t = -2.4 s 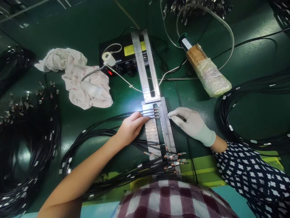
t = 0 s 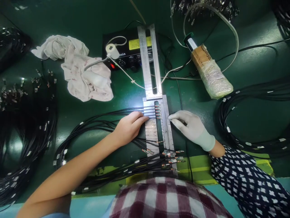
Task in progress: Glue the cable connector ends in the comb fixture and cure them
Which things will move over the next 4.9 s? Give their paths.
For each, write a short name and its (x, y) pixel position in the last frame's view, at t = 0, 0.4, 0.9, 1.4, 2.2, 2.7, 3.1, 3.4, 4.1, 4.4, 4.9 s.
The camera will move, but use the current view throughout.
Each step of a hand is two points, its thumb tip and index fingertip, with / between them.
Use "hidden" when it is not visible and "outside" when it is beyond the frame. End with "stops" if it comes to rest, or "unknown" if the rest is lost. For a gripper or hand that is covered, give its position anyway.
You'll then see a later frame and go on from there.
looped bundle of black cables with metal connectors: (95, 125) (96, 124) (93, 128) (95, 126) (96, 124) (95, 127) (92, 131) (90, 132) (91, 130) (92, 128) (86, 133)
left hand: (141, 121)/(149, 118) (138, 121)/(148, 119) (144, 137)/(147, 132) (144, 139)/(144, 141) (141, 123)/(149, 121) (141, 130)/(151, 122) (146, 131)/(156, 125) (142, 147)/(143, 144) (136, 145)/(137, 140) (128, 145)/(134, 141) (137, 136)/(141, 132)
right hand: (173, 119)/(169, 121) (173, 119)/(169, 121) (174, 123)/(170, 124) (174, 123)/(169, 124) (173, 123)/(169, 123) (173, 122)/(169, 123) (173, 122)/(169, 122) (174, 123)/(170, 122) (174, 123)/(170, 122) (159, 154)/(158, 146) (156, 178)/(152, 172)

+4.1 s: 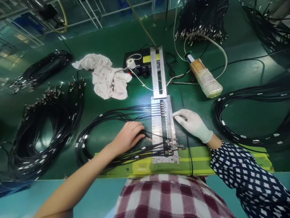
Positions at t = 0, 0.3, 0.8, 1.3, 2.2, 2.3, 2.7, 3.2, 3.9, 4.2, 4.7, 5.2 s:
looped bundle of black cables with metal connectors: (111, 117) (111, 116) (108, 117) (110, 114) (114, 113) (114, 113) (112, 115) (111, 115) (114, 113) (115, 113) (115, 113) (112, 115)
left hand: (143, 134)/(144, 131) (137, 134)/(141, 132) (145, 125)/(148, 122) (150, 119)/(156, 118) (148, 123)/(155, 119) (148, 124)/(154, 119) (143, 143)/(146, 143) (151, 126)/(154, 124) (149, 124)/(158, 121) (152, 123)/(160, 120) (150, 127)/(158, 121) (150, 130)/(159, 120)
right hand: (176, 116)/(172, 117) (163, 142)/(162, 135) (160, 159)/(156, 155) (178, 116)/(175, 117) stops

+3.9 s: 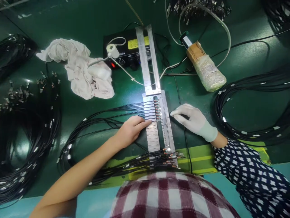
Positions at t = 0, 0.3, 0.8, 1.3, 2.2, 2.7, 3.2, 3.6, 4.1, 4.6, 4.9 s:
left hand: (142, 126)/(153, 121) (146, 125)/(155, 121) (144, 129)/(153, 121) (145, 132)/(154, 121) (132, 141)/(133, 138) (139, 132)/(149, 126) (140, 130)/(151, 124) (142, 129)/(152, 124) (142, 130)/(151, 124) (147, 130)/(156, 124) (151, 127)/(156, 122)

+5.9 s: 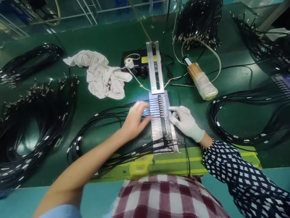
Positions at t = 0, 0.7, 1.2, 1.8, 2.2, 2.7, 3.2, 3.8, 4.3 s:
looped bundle of black cables with metal connectors: (106, 116) (109, 111) (108, 114) (109, 109) (110, 109) stops
left hand: (151, 117)/(149, 107) (119, 133)/(114, 127) (130, 140)/(129, 138) (149, 121)/(150, 122) (149, 122)/(153, 121) (147, 123)/(156, 120) (155, 123)/(159, 120) (147, 126)/(153, 124) (145, 124)/(154, 122)
right hand: (169, 116)/(167, 110) (169, 114)/(167, 110) (169, 116)/(167, 112) (171, 117)/(167, 113) (170, 117)/(167, 113) (170, 117)/(167, 114) (174, 121)/(169, 116) stops

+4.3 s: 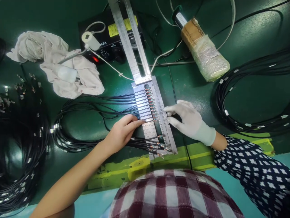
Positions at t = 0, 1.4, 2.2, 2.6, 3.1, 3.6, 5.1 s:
looped bundle of black cables with metal connectors: (92, 113) (90, 116) (90, 115) (91, 114) (90, 116) (89, 119) (92, 117)
left hand: (135, 126)/(145, 122) (136, 147)/(140, 144) (133, 132)/(144, 126) (133, 131)/(145, 125) (137, 135)/(145, 127) (142, 142)/(145, 142) (135, 135)/(147, 129)
right hand: (168, 117)/(164, 112) (174, 122)/(168, 118) stops

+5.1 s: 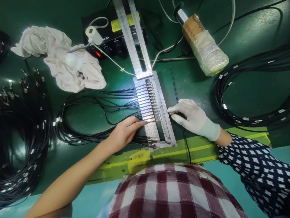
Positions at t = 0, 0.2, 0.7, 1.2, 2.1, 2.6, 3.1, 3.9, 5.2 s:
left hand: (136, 127)/(148, 123) (136, 128)/(147, 122) (138, 139)/(143, 136) (141, 131)/(151, 126) (143, 142)/(146, 138) (135, 138)/(147, 130) (132, 136)/(146, 128) (139, 141)/(146, 133) (144, 139)/(154, 132)
right hand: (172, 114)/(168, 112) (172, 114)/(167, 112) (173, 116)/(168, 114) (172, 115)/(168, 114) (173, 119)/(168, 117) stops

